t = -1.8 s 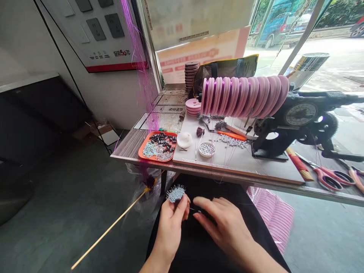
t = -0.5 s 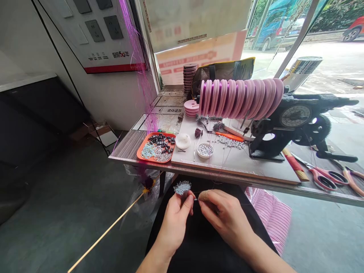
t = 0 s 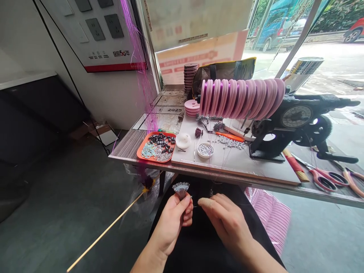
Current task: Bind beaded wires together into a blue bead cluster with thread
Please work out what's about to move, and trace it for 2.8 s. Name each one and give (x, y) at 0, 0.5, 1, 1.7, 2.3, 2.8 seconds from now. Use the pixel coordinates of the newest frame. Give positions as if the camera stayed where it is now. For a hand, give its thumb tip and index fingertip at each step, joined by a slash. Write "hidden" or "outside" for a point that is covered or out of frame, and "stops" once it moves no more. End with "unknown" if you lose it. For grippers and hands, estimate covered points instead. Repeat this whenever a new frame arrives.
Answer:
blue bead cluster: (181, 188) (182, 190) (183, 191) (180, 191) (179, 196) (168, 181)
thin pink thread: hidden hidden hidden (197, 199) (197, 195) (187, 197)
left hand: (193, 193)/(189, 202) (194, 197)/(191, 205) (195, 198)/(191, 205) (188, 195)/(188, 197) (192, 196)/(193, 197) (180, 183)/(180, 185)
right hand: (206, 206)/(199, 206) (205, 203)/(198, 209) (205, 203)/(199, 210) (208, 201)/(205, 205) (206, 202)/(203, 205) (191, 198)/(188, 190)

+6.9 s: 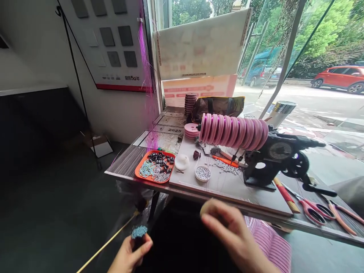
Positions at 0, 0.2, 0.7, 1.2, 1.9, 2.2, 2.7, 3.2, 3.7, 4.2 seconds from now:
blue bead cluster: hidden (150, 222) (152, 217) (156, 218) (170, 226) (169, 227) (169, 227) (169, 226) (161, 229) (162, 226)
right hand: (202, 216)/(204, 226) (201, 169)/(200, 173) (191, 161)/(190, 163) (195, 200)/(197, 206) (205, 253)/(206, 262) (203, 251)/(204, 261) (201, 247)/(203, 257) (204, 220)/(203, 225) (189, 162)/(188, 166) (194, 223)/(198, 232)

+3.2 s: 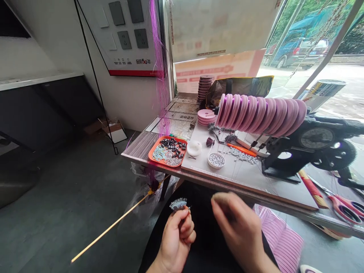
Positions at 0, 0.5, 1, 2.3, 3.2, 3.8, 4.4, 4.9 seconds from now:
left hand: (188, 210)/(185, 215) (180, 210)/(179, 214) (182, 209)/(179, 214) (195, 215)/(190, 220) (192, 215)/(190, 217) (193, 212)/(189, 212) stops
right hand: (214, 202)/(213, 206) (200, 147)/(199, 151) (204, 203)/(207, 211) (202, 217)/(201, 224) (200, 221)/(199, 229) (200, 218)/(202, 229) (200, 214)/(198, 216) (207, 218)/(204, 209)

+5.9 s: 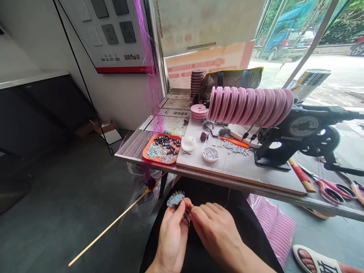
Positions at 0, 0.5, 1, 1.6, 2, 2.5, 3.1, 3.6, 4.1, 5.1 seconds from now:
blue bead cluster: (175, 199) (170, 194) (172, 200) (176, 208) (178, 210) (138, 152) (157, 151) (159, 176) (160, 199) (160, 205)
thin pink thread: hidden (191, 210) (190, 216) (192, 208) (188, 209) (183, 210) (182, 214) (193, 211) (187, 219) (190, 214)
left hand: (184, 200)/(185, 201) (183, 198)/(180, 207) (185, 202)/(183, 208) (187, 208)/(184, 208) (188, 210)/(186, 208) (151, 157)/(147, 160) (160, 160)/(155, 156) (180, 181)/(174, 180) (183, 201)/(178, 195) (183, 205)/(176, 197)
right hand: (195, 212)/(198, 225) (201, 217)/(198, 220) (202, 223)/(199, 230) (201, 216)/(200, 222) (197, 214)/(193, 209) (198, 220)/(196, 226) (195, 218)/(193, 224) (202, 215)/(198, 219) (200, 222)/(196, 229) (201, 219)/(202, 229)

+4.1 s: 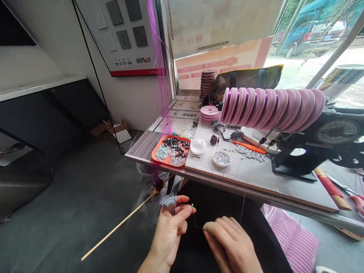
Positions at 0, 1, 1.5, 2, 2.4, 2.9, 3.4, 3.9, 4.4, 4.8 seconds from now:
blue bead cluster: (168, 201) (168, 208) (168, 206) (168, 207) (169, 207) (179, 229) (171, 210) (171, 210) (171, 211) (169, 208)
thin pink thread: (196, 225) (200, 220) (197, 224) (196, 225) (196, 226) (203, 212) (198, 225) (198, 224) (199, 224) (199, 220)
left hand: (192, 205)/(186, 199) (192, 210)/(185, 201) (192, 207)/(184, 199) (191, 208)/(184, 200) (192, 207)/(185, 200) (197, 214)/(192, 206) (193, 208)/(186, 199) stops
right hand: (211, 230)/(206, 237) (212, 227)/(212, 237) (210, 230)/(209, 242) (208, 230)/(208, 242) (208, 231)/(208, 242) (214, 223)/(214, 235) (208, 232)/(208, 243) (210, 233)/(208, 243) (210, 230)/(211, 243) (208, 230)/(204, 236)

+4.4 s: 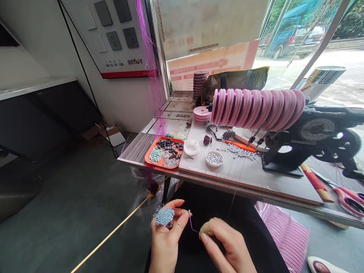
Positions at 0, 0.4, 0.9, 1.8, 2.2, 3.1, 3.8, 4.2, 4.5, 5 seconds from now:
blue bead cluster: (164, 216) (163, 213) (163, 214) (166, 220) (166, 220) (173, 235) (172, 210) (169, 206) (175, 205) (175, 207)
thin pink thread: (192, 228) (193, 224) (194, 219) (193, 219) (193, 219) (193, 219) (195, 219) (195, 219) (196, 217) (195, 219)
left hand: (187, 213)/(179, 204) (186, 212)/(178, 202) (185, 213)/(179, 204) (186, 214)/(181, 205) (186, 215)/(181, 206) (187, 221)/(186, 209) (194, 211)/(186, 213) (192, 209)/(186, 211) (188, 208)/(189, 211) (190, 209)/(188, 214)
right hand: (203, 234)/(205, 247) (202, 234)/(198, 240) (195, 226)/(203, 243) (197, 225)/(207, 239) (197, 225)/(208, 241) (196, 221)/(208, 238) (203, 224)/(201, 231) (201, 223)/(198, 228) (203, 224)/(201, 233) (201, 225)/(201, 235)

